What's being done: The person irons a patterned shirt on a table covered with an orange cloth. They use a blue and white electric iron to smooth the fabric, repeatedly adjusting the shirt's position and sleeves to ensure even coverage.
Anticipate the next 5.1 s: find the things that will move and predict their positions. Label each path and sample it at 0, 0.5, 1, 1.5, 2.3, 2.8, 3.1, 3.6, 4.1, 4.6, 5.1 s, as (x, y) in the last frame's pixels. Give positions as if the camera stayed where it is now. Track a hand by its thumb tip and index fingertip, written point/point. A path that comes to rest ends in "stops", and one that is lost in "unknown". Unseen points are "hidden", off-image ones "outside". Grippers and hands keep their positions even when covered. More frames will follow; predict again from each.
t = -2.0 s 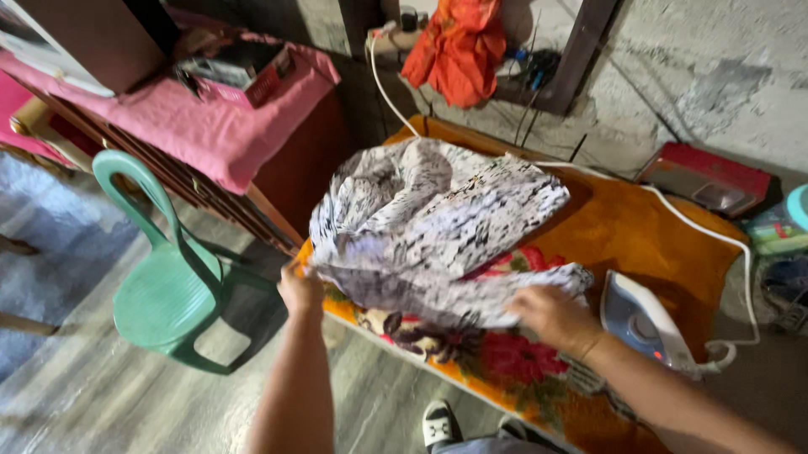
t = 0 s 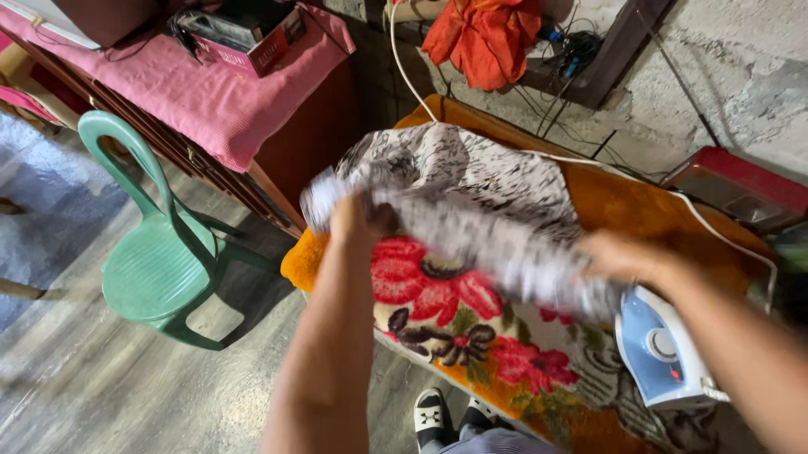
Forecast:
black and white patterned shirt: (454, 214) (403, 197) (408, 215) (399, 209) (393, 204) (397, 200) (396, 200) (396, 197) (394, 195) (396, 192) (394, 201)
left hand: (370, 194)/(373, 187) (342, 232)/(339, 223) (400, 286)/(395, 283) (425, 285)/(422, 276) (436, 238)/(434, 245) (445, 237)/(450, 242) (444, 250)/(450, 251) (439, 240)/(453, 236) (438, 247)/(441, 242) stops
right hand: (571, 268)/(568, 253) (580, 268)/(582, 273) (587, 272)/(571, 261) (562, 277)/(555, 273) (546, 287)/(543, 286) (577, 290)/(579, 289) (536, 286)/(533, 282) (522, 288)/(524, 280) (527, 296)/(533, 290) (538, 291)/(539, 287) (542, 294)/(547, 292)

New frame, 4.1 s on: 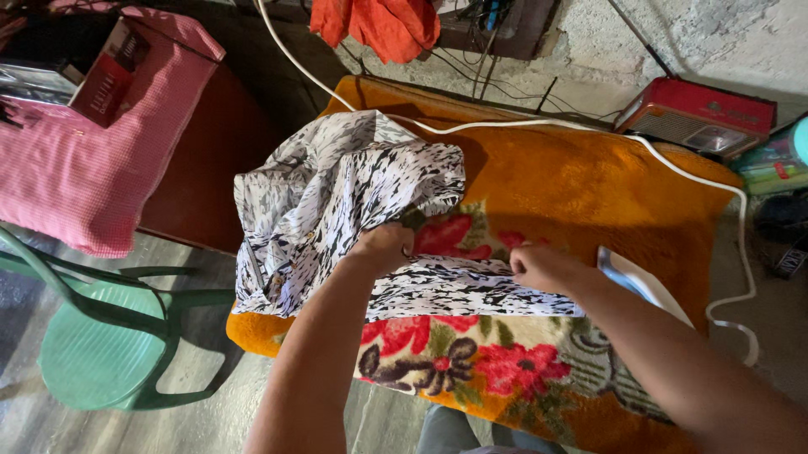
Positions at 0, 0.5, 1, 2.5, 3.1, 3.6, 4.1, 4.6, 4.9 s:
black and white patterned shirt: (341, 214) (342, 210) (345, 213) (348, 221) (356, 219) (359, 222) (357, 221) stops
blue and white electric iron: (641, 285) (641, 285) (641, 285) (641, 285) (641, 285) (641, 285) (641, 285) (672, 299) (611, 263)
left hand: (406, 261)/(408, 253) (406, 255)/(413, 252) (412, 247)/(411, 246) (491, 265)/(491, 249) (525, 253)/(515, 242) (526, 244)/(508, 234) (523, 243)/(504, 231) (531, 239)/(514, 235) (527, 240)/(515, 237)
right hand: (515, 282)/(519, 273) (525, 277)/(525, 269) (529, 268)/(533, 263) (544, 274)/(540, 255) (570, 260)/(566, 247) (578, 241)/(569, 226) (633, 261)/(653, 264) (655, 284)/(663, 277) (599, 257)/(611, 234)

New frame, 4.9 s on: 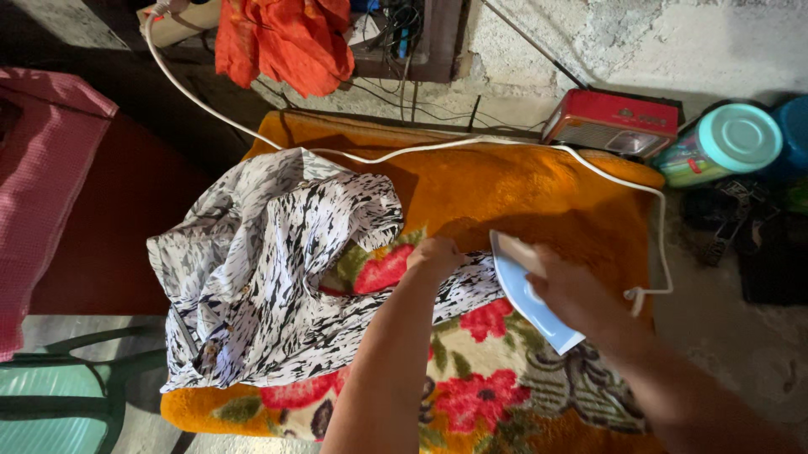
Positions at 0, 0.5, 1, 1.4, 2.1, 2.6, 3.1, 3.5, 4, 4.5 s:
blue and white electric iron: (535, 290) (521, 281) (519, 289) (514, 284) (505, 285) (478, 297) (447, 302) (421, 309) (414, 312) (400, 325)
left hand: (468, 262)/(458, 259) (468, 263)/(443, 248) (466, 260)/(444, 250) (452, 268)/(434, 256) (441, 271)/(419, 253) (421, 288)/(412, 268) (360, 301)/(349, 278) (326, 286)/(326, 271) (391, 347)/(396, 361) (337, 343)/(330, 339)
right hand: (531, 277)/(542, 250) (518, 258)/(531, 248) (517, 269)/(532, 258) (518, 266)/(527, 252) (508, 265)/(519, 247) (480, 276)/(489, 258) (452, 284)/(461, 269) (428, 291)/(439, 273) (418, 288)/(428, 259) (401, 297)/(408, 267)

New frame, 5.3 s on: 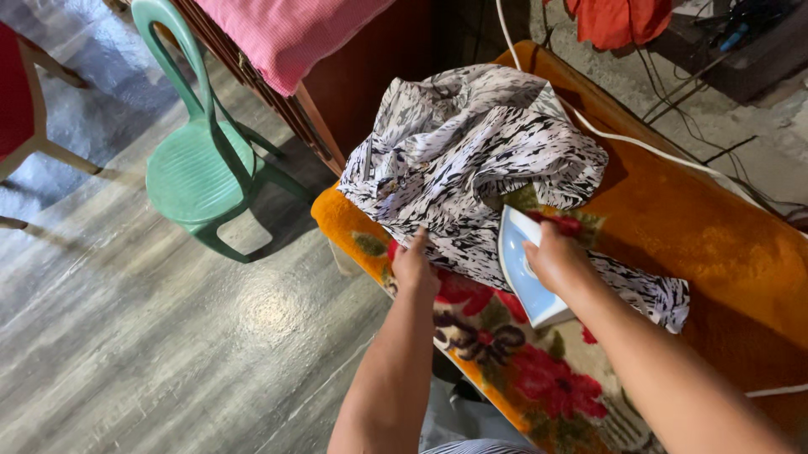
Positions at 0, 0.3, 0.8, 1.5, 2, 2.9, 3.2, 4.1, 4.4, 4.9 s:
black and white patterned shirt: (465, 179) (470, 174) (474, 173) (468, 172) (474, 164) (467, 160) (467, 167) (446, 145) (449, 158) (446, 162)
blue and white electric iron: (532, 267) (533, 268) (533, 272) (535, 273) (521, 255) stops
left hand: (418, 234)/(418, 239) (400, 232)/(404, 230) (385, 226)/(400, 226) (487, 206)/(487, 204) (477, 187)/(477, 190) (477, 194)/(474, 197) (480, 208)/(477, 212) stops
right hand: (526, 245)/(544, 232) (528, 249)/(547, 231) (531, 261)/(545, 234) (534, 258)/(548, 243) (525, 247)/(534, 249) (550, 167)/(539, 199) (540, 127)/(513, 140) (575, 12)/outside (516, 144)/(527, 154) (534, 107)/(536, 107)

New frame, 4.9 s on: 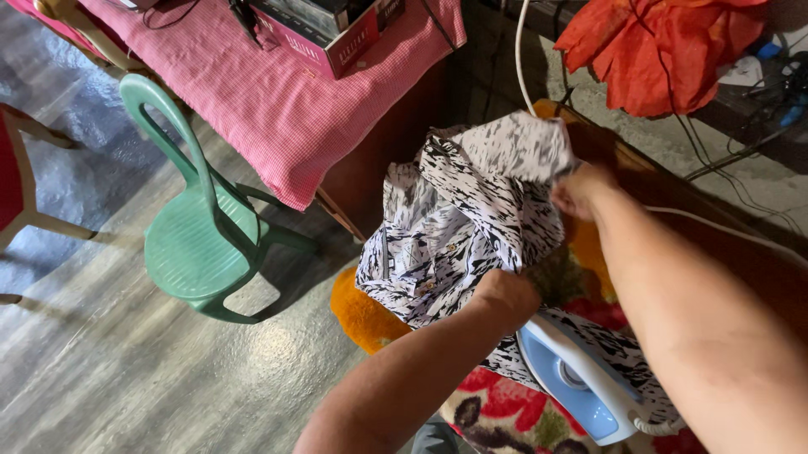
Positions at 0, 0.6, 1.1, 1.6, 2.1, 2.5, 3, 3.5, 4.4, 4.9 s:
black and white patterned shirt: (465, 237) (468, 230) (468, 243) (466, 248) (468, 251) (472, 261) (477, 267) stops
blue and white electric iron: (577, 377) (577, 377) (581, 379) (565, 373) (559, 366) (549, 377) (525, 373) (517, 376) (516, 384) (503, 385)
left hand: (516, 308)/(514, 308) (519, 275)/(516, 276) (475, 303)/(467, 310) (459, 331)/(433, 335) (437, 321)/(431, 329) (446, 332)/(445, 332) (445, 336)/(444, 339) (443, 338)/(439, 346) (431, 334)/(431, 342) (432, 336)/(429, 342)
right hand: (555, 177)/(557, 176) (564, 292)/(576, 286) (565, 359)/(569, 322) (548, 348)/(545, 313) (541, 340)/(536, 307) (532, 353)/(522, 319) (517, 353)/(505, 321) (511, 367)/(490, 336) (505, 377)/(484, 347) (502, 380)/(480, 350)

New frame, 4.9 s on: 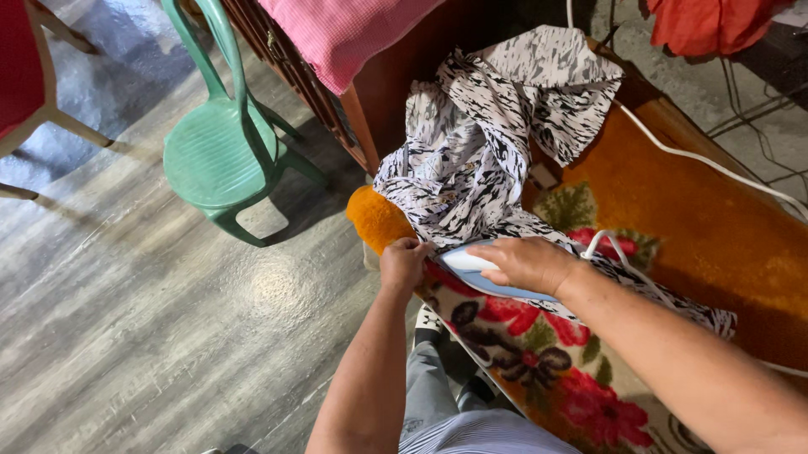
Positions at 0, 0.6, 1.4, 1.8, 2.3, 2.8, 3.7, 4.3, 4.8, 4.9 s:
black and white patterned shirt: (486, 179) (484, 178) (478, 176) (482, 175) (481, 175) (481, 174) stops
blue and white electric iron: (495, 271) (539, 295) (546, 300) (500, 278) (511, 289) (551, 298) (512, 290) (506, 267) (497, 269) (500, 275)
left hand: (430, 243)/(426, 250) (428, 240)/(419, 246) (432, 244)/(426, 258) (431, 242)/(425, 257) (432, 244)/(419, 255) (457, 236)/(465, 226) (457, 214)/(448, 153) (395, 172)/(391, 169) (395, 164)/(394, 163) (395, 162)/(395, 160)
right hand: (494, 279)/(476, 252) (533, 298)/(515, 267) (534, 301)/(515, 267) (497, 288)/(480, 260) (508, 291)/(497, 259) (545, 293)/(546, 250) (507, 272)/(529, 237) (503, 253)/(526, 223) (495, 266)/(508, 229) (500, 272)/(509, 235)

